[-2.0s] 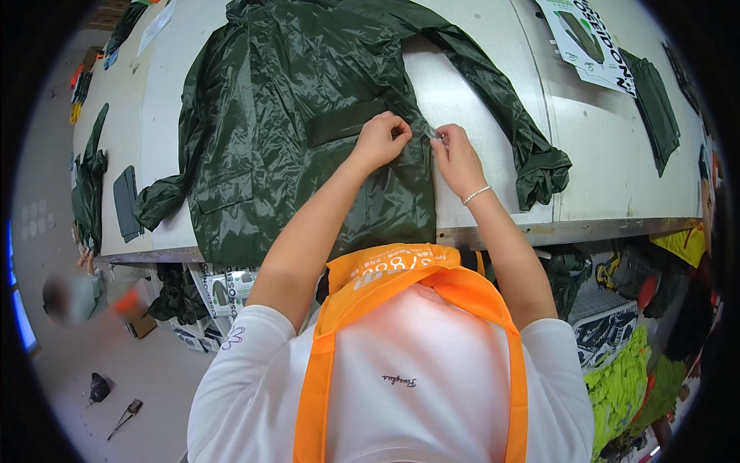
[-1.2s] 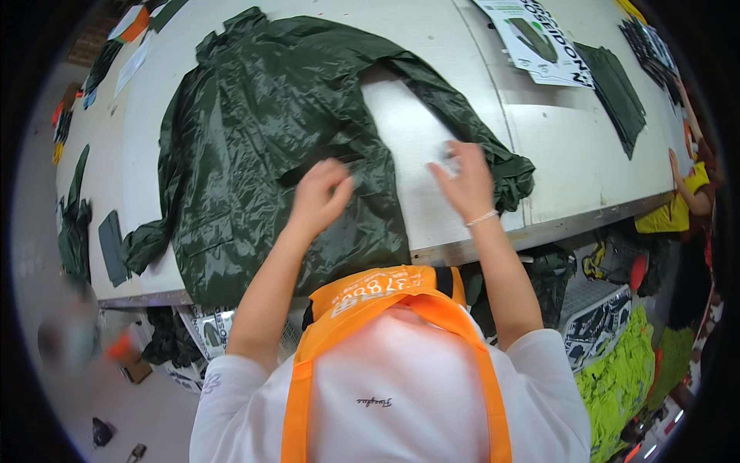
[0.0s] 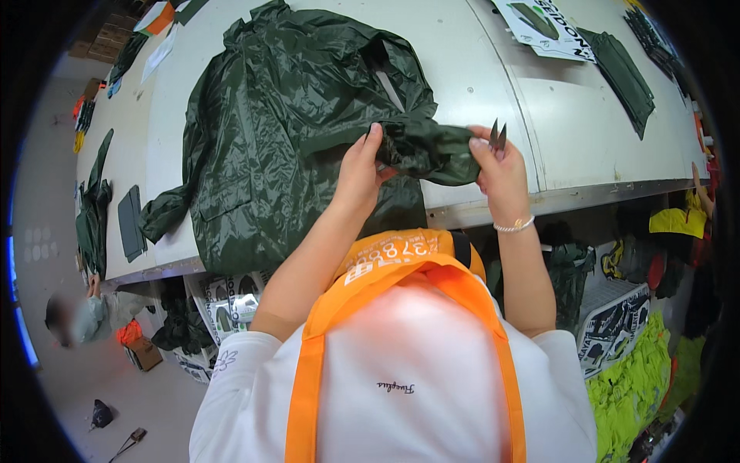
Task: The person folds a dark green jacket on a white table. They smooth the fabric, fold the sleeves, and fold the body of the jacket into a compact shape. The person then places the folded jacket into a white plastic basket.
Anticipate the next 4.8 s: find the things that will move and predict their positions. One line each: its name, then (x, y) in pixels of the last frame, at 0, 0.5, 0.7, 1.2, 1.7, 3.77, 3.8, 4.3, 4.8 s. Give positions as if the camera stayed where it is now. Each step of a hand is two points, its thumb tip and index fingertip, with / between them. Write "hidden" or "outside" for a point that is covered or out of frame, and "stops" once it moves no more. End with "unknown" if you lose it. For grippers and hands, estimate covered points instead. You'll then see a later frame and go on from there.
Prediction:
small thread snips: (497, 139) (475, 123) (478, 140) (460, 162) (461, 155) (442, 165) (444, 166) (447, 180) (447, 180)
left hand: (376, 125)/(392, 131) (409, 151)/(412, 141) (416, 152)/(425, 149) (409, 147)/(417, 160) (421, 167)/(416, 171) (415, 157)/(421, 167) (416, 157)/(422, 167) (418, 164)/(418, 173) (419, 166)/(421, 174)
right hand: (470, 145)/(466, 135) (441, 144)/(443, 133) (447, 153)/(450, 144) (428, 161)/(432, 151) (438, 146)/(441, 144) (447, 163)/(438, 151) (447, 164)/(439, 152) (448, 173)/(437, 164) (454, 171)/(442, 163)

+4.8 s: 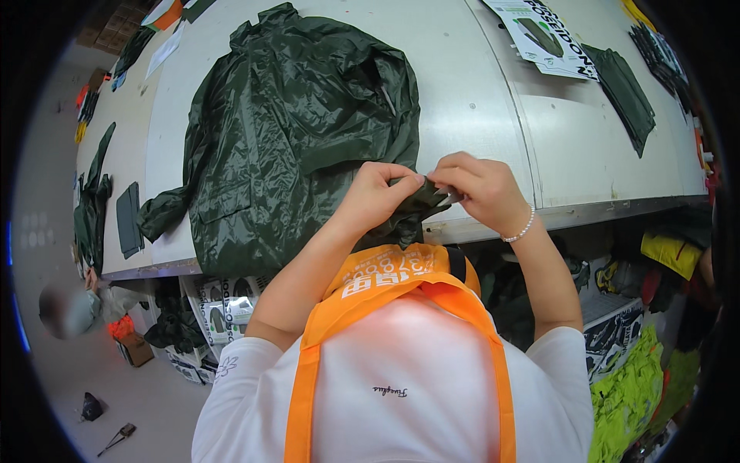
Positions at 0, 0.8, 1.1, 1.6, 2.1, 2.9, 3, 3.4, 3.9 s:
small thread snips: (447, 194) (452, 216) (469, 170) (459, 182) (472, 182) (465, 180) (465, 180) (456, 190) (456, 194)
left hand: (420, 179)/(421, 187) (435, 212)/(433, 214) (418, 176)/(421, 183) (419, 170)/(422, 176) (420, 179)/(422, 179) (412, 197)/(414, 193) (411, 199)/(416, 195) (407, 196)/(409, 192) (396, 187)/(395, 184)
right hand: (454, 186)/(443, 178) (450, 226)/(449, 215) (451, 185)/(454, 175) (448, 186)/(455, 176) (446, 186)/(449, 176) (435, 194)/(429, 187) (436, 197)/(430, 191) (433, 191)/(434, 187) (450, 195)/(451, 197)

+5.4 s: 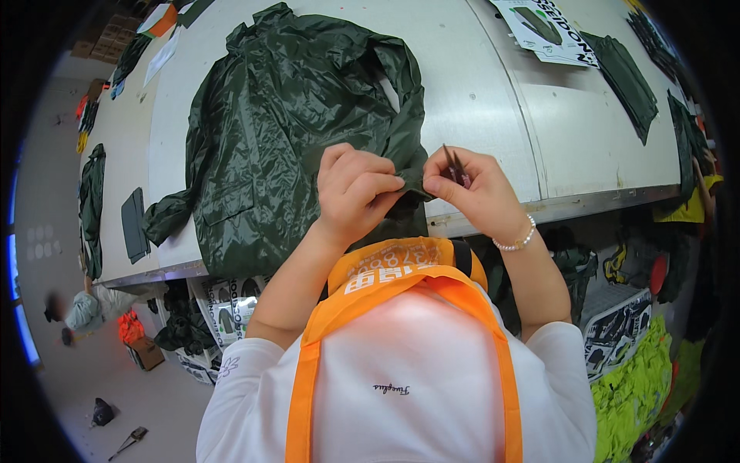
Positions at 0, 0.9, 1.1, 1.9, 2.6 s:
small thread snips: (456, 169) (447, 178) (445, 189) (436, 183) (493, 130)
left hand: (394, 182)/(393, 180) (384, 173)/(375, 167) (390, 171)/(382, 169) (395, 189)/(396, 187) (419, 160)/(397, 109)
right hand: (426, 183)/(427, 177) (420, 185)/(430, 174) (419, 186)/(428, 179) (426, 191)/(425, 185) (460, 124)/(475, 134)

